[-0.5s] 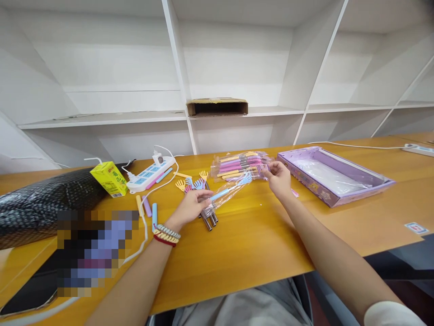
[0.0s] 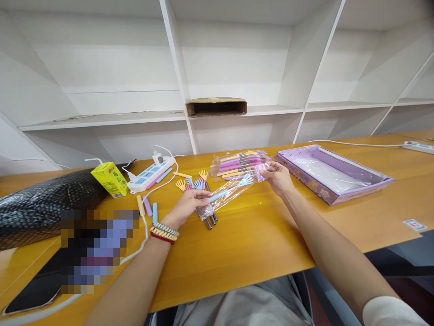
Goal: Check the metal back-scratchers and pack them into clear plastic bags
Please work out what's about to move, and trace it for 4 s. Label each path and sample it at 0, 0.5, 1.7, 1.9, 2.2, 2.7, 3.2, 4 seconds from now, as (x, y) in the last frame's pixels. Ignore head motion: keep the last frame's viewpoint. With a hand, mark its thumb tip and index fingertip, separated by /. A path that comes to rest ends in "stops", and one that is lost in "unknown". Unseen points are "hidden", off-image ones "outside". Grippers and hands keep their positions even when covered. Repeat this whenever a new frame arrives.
blue back-scratcher with blue handle: (231, 189) (230, 187) (233, 190) (230, 189) (231, 189) (232, 189) (230, 183) (238, 156)
clear plastic bag: (234, 190) (233, 187) (235, 192) (235, 190) (234, 190) (235, 190) (234, 184) (241, 155)
left hand: (212, 202)/(214, 197) (210, 199)/(211, 194) (213, 202)/(215, 197) (212, 200)/(213, 195) (212, 200)/(213, 195) (212, 200)/(214, 195) (208, 189)/(203, 186) (223, 160)/(222, 160)
right hand: (260, 171)/(267, 166) (261, 168)/(263, 170) (261, 168)/(265, 169) (264, 166)/(262, 167) (261, 169)/(263, 167) (265, 165)/(261, 169) (256, 176)/(262, 169) (259, 155)/(261, 149)

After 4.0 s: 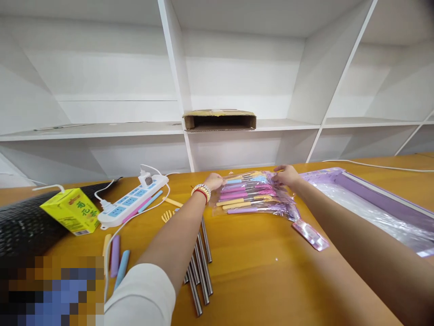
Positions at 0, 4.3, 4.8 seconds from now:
blue back-scratcher with blue handle: (245, 179) (243, 191) (243, 191)
clear plastic bag: (249, 178) (248, 190) (248, 190)
right hand: (272, 180)/(273, 172) (265, 232)/(256, 217) (264, 234)/(255, 219)

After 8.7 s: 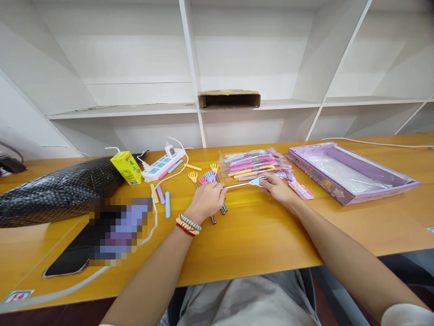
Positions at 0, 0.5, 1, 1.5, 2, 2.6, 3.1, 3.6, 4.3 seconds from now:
telescopic metal back-scratcher with blue claw: (237, 186) (253, 185) (253, 182) (262, 180) (260, 182) (259, 182) (260, 181) (260, 179) (252, 179)
light blue handle sleeve: (167, 205) (167, 205) (167, 205) hidden hidden (171, 208) (191, 194) (222, 190) (216, 189)
left hand: (226, 189)/(225, 190) (240, 196)/(237, 199) (235, 191)/(231, 191) (173, 192)/(168, 187) (173, 193)/(169, 188) (169, 196)/(167, 197) (200, 183)/(196, 185) (228, 191)/(229, 184) (224, 190)/(225, 187)
right hand: (259, 180)/(259, 184) (253, 188)/(247, 186) (259, 179)/(253, 181) (261, 174)/(259, 179) (259, 178)/(257, 182) (258, 179)/(257, 183) (259, 179)/(258, 179) (265, 174)/(261, 176) (288, 164)/(259, 176)

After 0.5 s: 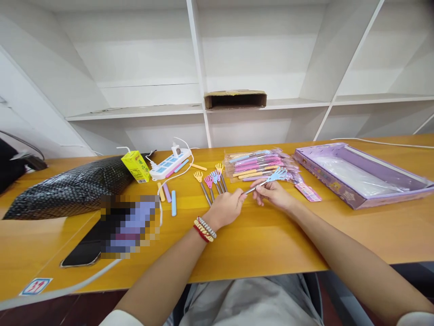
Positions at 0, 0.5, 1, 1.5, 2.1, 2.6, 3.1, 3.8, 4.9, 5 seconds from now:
telescopic metal back-scratcher with blue claw: (258, 186) (258, 182) (267, 180) (265, 182) (264, 182) (265, 181) (265, 180) (257, 180) (250, 196) (250, 197)
light blue handle sleeve: (174, 203) (174, 203) hidden hidden (176, 206) (196, 194) (226, 190) (220, 189) (225, 195) (228, 196)
left hand: (245, 196)/(241, 199) (240, 191)/(235, 191) (178, 191)/(174, 186) (179, 192)/(175, 187) (175, 194)/(172, 195) (204, 183)/(201, 185) (232, 191)/(233, 184) (229, 190)/(229, 187) (231, 197)/(221, 199) (233, 198)/(222, 199)
right hand: (258, 188)/(252, 187) (264, 179)/(258, 181) (266, 175)/(264, 180) (263, 178)/(262, 183) (262, 179)/(262, 184) (264, 179)/(263, 180) (271, 174)/(266, 177) (295, 164)/(263, 176) (258, 198)/(254, 200) (255, 200)/(250, 201)

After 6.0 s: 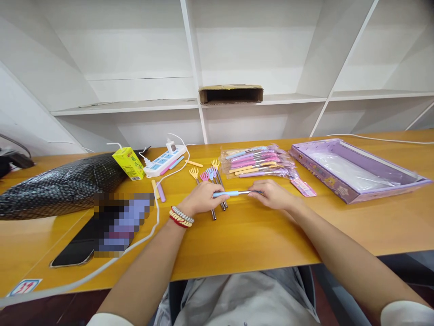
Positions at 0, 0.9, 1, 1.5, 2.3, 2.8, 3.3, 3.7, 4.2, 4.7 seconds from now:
telescopic metal back-scratcher with blue claw: (244, 192) (246, 193) (245, 193) (242, 196) (244, 191) (233, 188) (228, 186) (228, 178) (232, 168) (247, 163)
light blue handle sleeve: (226, 194) (231, 195) (229, 194) (228, 197) (231, 191) (205, 187) (200, 187) (191, 182) (177, 176) hidden
left hand: (227, 196)/(224, 199) (233, 198)/(228, 201) (232, 198)/(228, 199) (232, 200)/(222, 202) (234, 194)/(231, 193) (232, 191)/(234, 189) (234, 188)/(234, 186) (221, 180)/(222, 180) (203, 176)/(208, 173) (188, 174)/(192, 170)
right hand: (250, 195)/(250, 198) (250, 195)/(253, 200) (249, 195)/(250, 199) (247, 198)/(251, 204) (247, 193)/(249, 198) (245, 192)/(242, 191) (247, 184)/(246, 190) (260, 172)/(259, 179) (298, 153)/(296, 156) (357, 152)/(351, 156)

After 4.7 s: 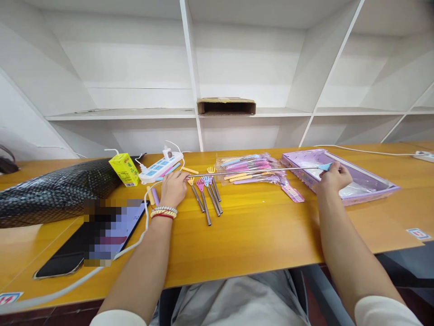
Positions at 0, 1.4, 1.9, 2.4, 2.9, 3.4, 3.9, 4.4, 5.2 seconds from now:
telescopic metal back-scratcher with blue claw: (241, 171) (221, 186) (225, 193) (222, 174) (228, 172) (217, 181) (220, 196) (224, 179) (231, 171)
light blue handle sleeve: hidden (182, 190) (198, 196) (163, 181) (163, 184) (163, 188) (193, 201) (172, 188) hidden
left hand: (184, 181)/(189, 177) (214, 188)/(210, 189) (233, 194)/(229, 192) (193, 180)/(194, 178) (173, 178)/(176, 176) (196, 185)/(195, 183) (227, 196)/(221, 197) (205, 183)/(200, 187) (171, 173)/(170, 179)
right hand: (338, 162)/(333, 165) (273, 169)/(250, 175) (243, 186)/(241, 189) (283, 163)/(283, 164) (316, 158)/(313, 161) (268, 170)/(268, 172) (239, 191)/(237, 190) (269, 168)/(269, 168) (314, 160)/(311, 159)

